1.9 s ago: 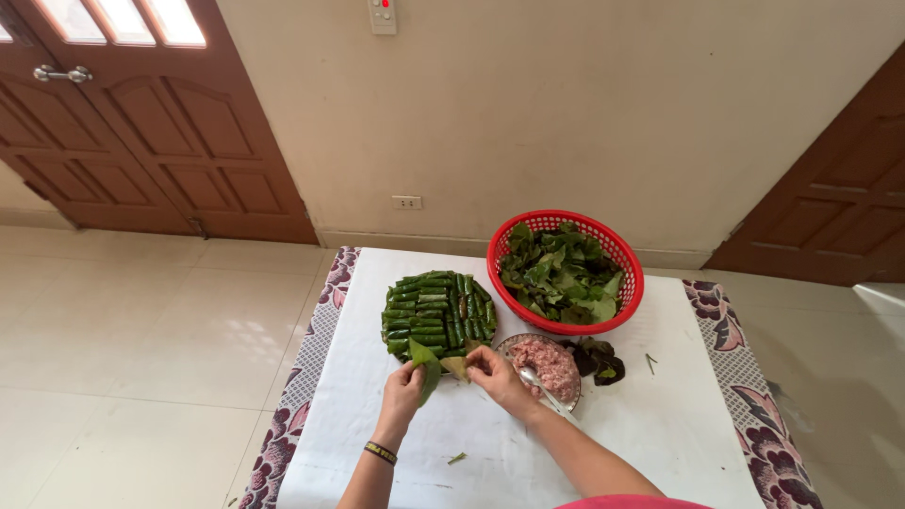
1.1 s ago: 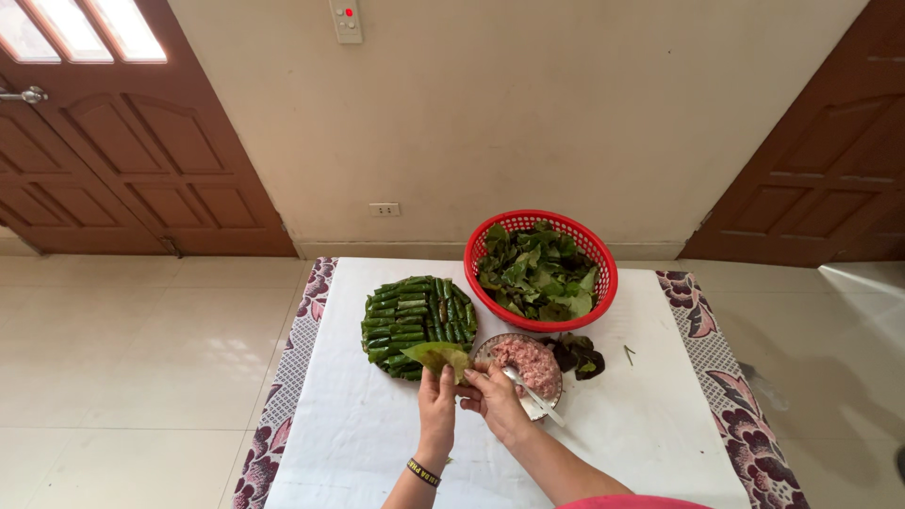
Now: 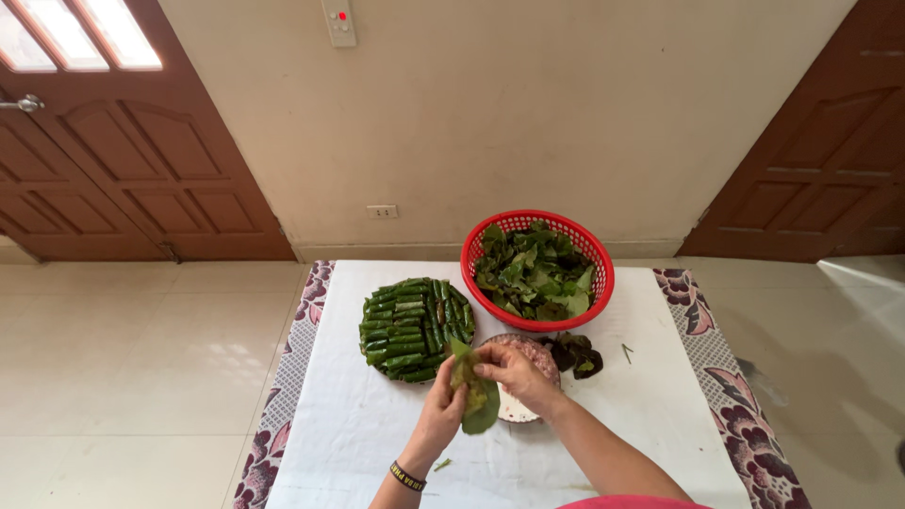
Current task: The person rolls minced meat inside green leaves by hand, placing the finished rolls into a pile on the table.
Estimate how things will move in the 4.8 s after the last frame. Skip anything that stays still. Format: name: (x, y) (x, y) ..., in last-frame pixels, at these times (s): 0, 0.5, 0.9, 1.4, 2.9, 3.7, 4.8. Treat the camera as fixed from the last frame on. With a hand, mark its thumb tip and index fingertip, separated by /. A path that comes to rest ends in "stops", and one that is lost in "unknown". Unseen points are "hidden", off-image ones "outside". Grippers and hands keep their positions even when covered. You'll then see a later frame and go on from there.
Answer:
green leaf wrapper: (474, 392) (478, 404) (490, 381) (465, 392) (472, 388) (496, 398) (486, 389)
left hand: (466, 384)/(465, 354) (458, 376)/(479, 376) (482, 368)/(488, 370) (454, 376)/(461, 377) (467, 385)/(466, 377) (487, 379)/(494, 374) (482, 379)/(485, 365)
right hand: (478, 365)/(470, 359) (496, 376)/(485, 376) (489, 367)/(488, 364) (538, 408)/(525, 383) (495, 378)/(489, 372) (502, 387)/(499, 356) (523, 375)/(520, 361)

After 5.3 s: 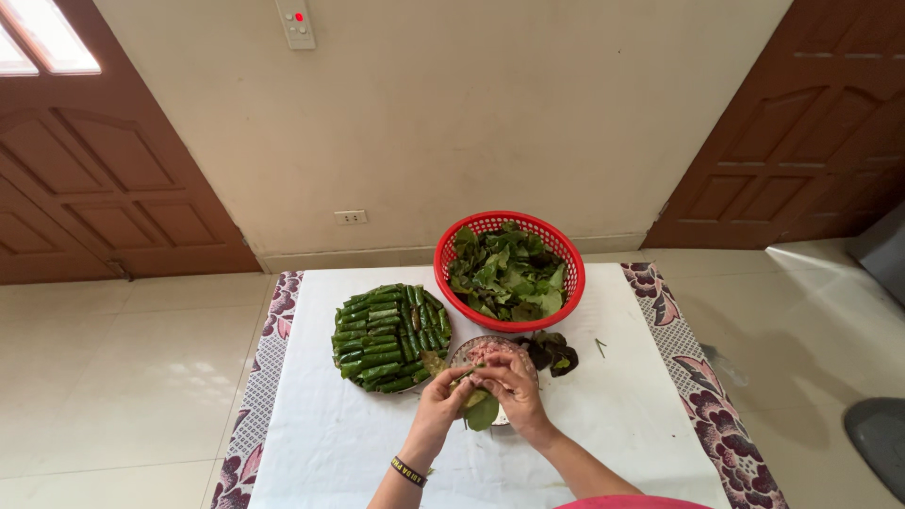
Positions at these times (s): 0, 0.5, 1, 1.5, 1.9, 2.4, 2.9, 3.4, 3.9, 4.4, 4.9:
green leaf wrapper: (479, 402) (477, 401) (486, 373) (487, 374) (477, 380) (439, 397) (377, 382) (378, 378) (397, 372) (393, 374) (387, 378)
left hand: (469, 382)/(474, 370) (464, 384)/(469, 377) (478, 381)/(476, 375) (483, 383)/(475, 383) (471, 387)/(469, 381) (442, 398)/(442, 396) (367, 386)/(366, 382) (377, 382)/(372, 378) (392, 380)/(384, 377) (415, 381)/(410, 380) (428, 378)/(423, 377)
right hand: (479, 386)/(475, 374) (490, 420)/(472, 386) (490, 382)/(484, 374) (489, 379)/(481, 377) (480, 382)/(477, 384) (456, 398)/(455, 393) (392, 383)/(394, 375) (399, 384)/(393, 379) (427, 386)/(422, 376) (559, 290)/(557, 281) (527, 298)/(527, 297)

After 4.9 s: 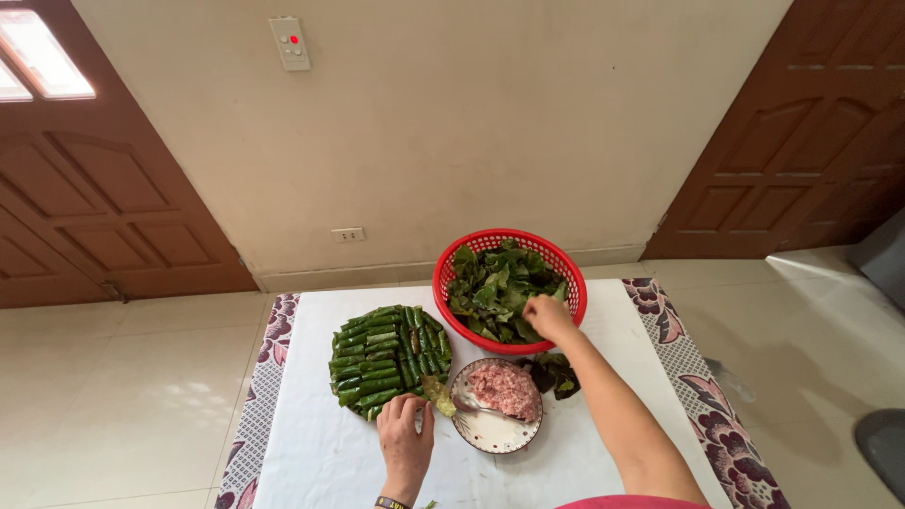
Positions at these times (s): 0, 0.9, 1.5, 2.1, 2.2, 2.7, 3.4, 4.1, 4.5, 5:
green leaf wrapper: hidden (519, 297) (463, 349) (481, 375) (482, 380) (484, 390) (484, 414) (474, 415) (469, 422) (442, 428)
left hand: (427, 406)/(422, 405) (434, 400)/(429, 398) (460, 355)/(461, 358) (466, 375)/(461, 364) (468, 379)/(461, 356) (469, 380)/(474, 376) (469, 389)/(472, 377) (476, 413)/(482, 411) (471, 414)/(476, 417) (443, 420)/(447, 417)
right hand: (526, 316)/(527, 314) (537, 291)/(538, 285) (498, 377)/(493, 367) (492, 370)/(493, 361) (501, 368)/(502, 350) (498, 396)/(488, 376) (491, 410)/(486, 406) (490, 418)/(495, 420) (480, 439)/(495, 450) (503, 425)/(504, 413)

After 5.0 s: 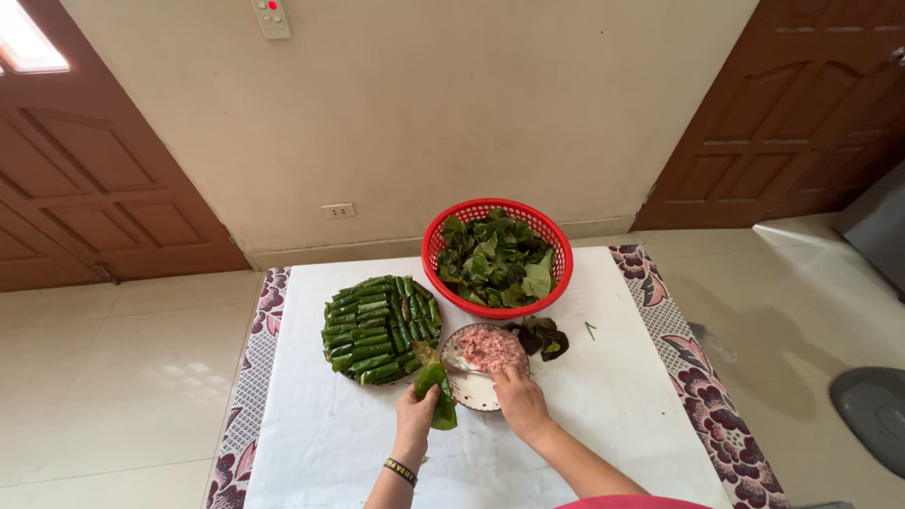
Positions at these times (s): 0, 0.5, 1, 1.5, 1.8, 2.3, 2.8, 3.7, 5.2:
green leaf wrapper: (436, 393) (442, 398) (444, 400) (445, 399) (445, 399) (436, 394) (453, 396) (434, 377) (462, 384)
portion of minced meat: hidden hidden hidden (470, 368) (464, 380) hidden hidden (432, 351) (454, 356)
left hand: (436, 386)/(440, 383) (441, 395)/(445, 388) (444, 396)/(447, 389) (445, 394)/(447, 389) (444, 393)/(448, 388) (436, 389)/(437, 381) (455, 388)/(457, 372) (429, 359)/(431, 348) (462, 365)/(463, 353)
right hand: (493, 389)/(494, 378) (488, 370)/(484, 362) (492, 377)/(480, 348) (497, 388)/(485, 362) (501, 390)/(484, 367) (460, 387)/(457, 369) (461, 377)/(455, 371) (471, 397)/(467, 388) (468, 360)/(465, 347)

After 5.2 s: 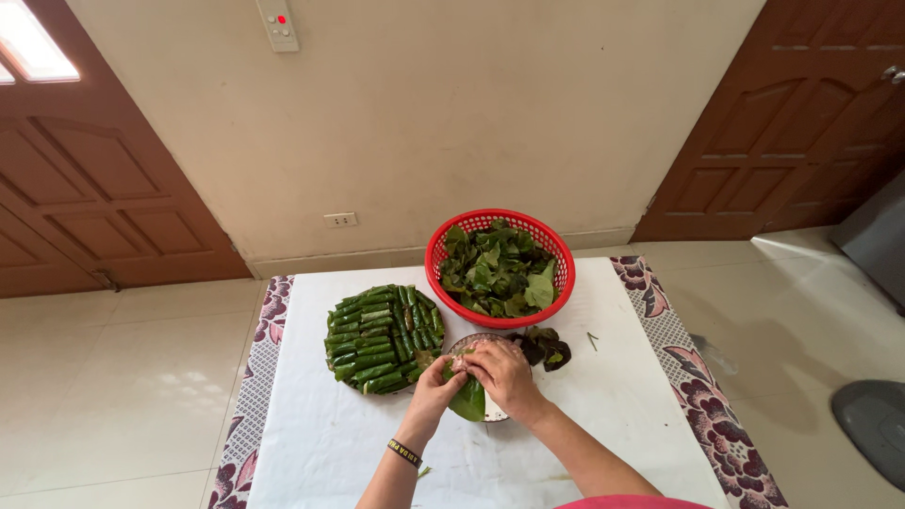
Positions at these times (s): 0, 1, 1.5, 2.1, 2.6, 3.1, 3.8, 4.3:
green leaf wrapper: (465, 392) (472, 390) (478, 397) (492, 363) (492, 364) (494, 375) (474, 386) (406, 345)
left hand: (465, 373)/(467, 361) (472, 370)/(472, 360) (474, 375)/(476, 361) (493, 386)/(482, 358) (485, 377)/(479, 375) (491, 382)/(486, 382) (475, 385)/(474, 378) (376, 373)/(377, 366)
right hand: (472, 368)/(469, 354) (486, 375)/(479, 360) (485, 373)/(478, 359) (496, 371)/(490, 356) (497, 376)/(493, 366) (500, 380)/(494, 373) (493, 383)/(488, 378) (414, 347)/(418, 340)

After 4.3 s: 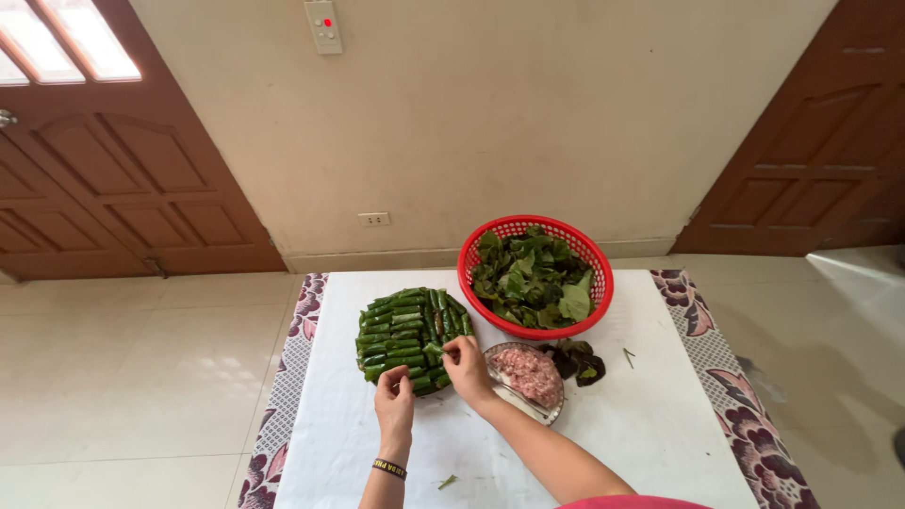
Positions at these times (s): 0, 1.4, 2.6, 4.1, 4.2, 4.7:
green leaf wrapper: hidden (517, 276) (480, 379) (451, 374) (456, 374) (462, 378)
left hand: (405, 376)/(406, 369) (425, 367)/(429, 361) (467, 380)/(449, 335) (443, 384)/(456, 376) (444, 383)/(455, 379) (451, 385)/(457, 375)
right hand: (444, 354)/(448, 347) (511, 289)/(518, 288) (486, 366)/(479, 363) (461, 386)/(458, 373) (458, 392)/(457, 379) (481, 369)/(481, 361)

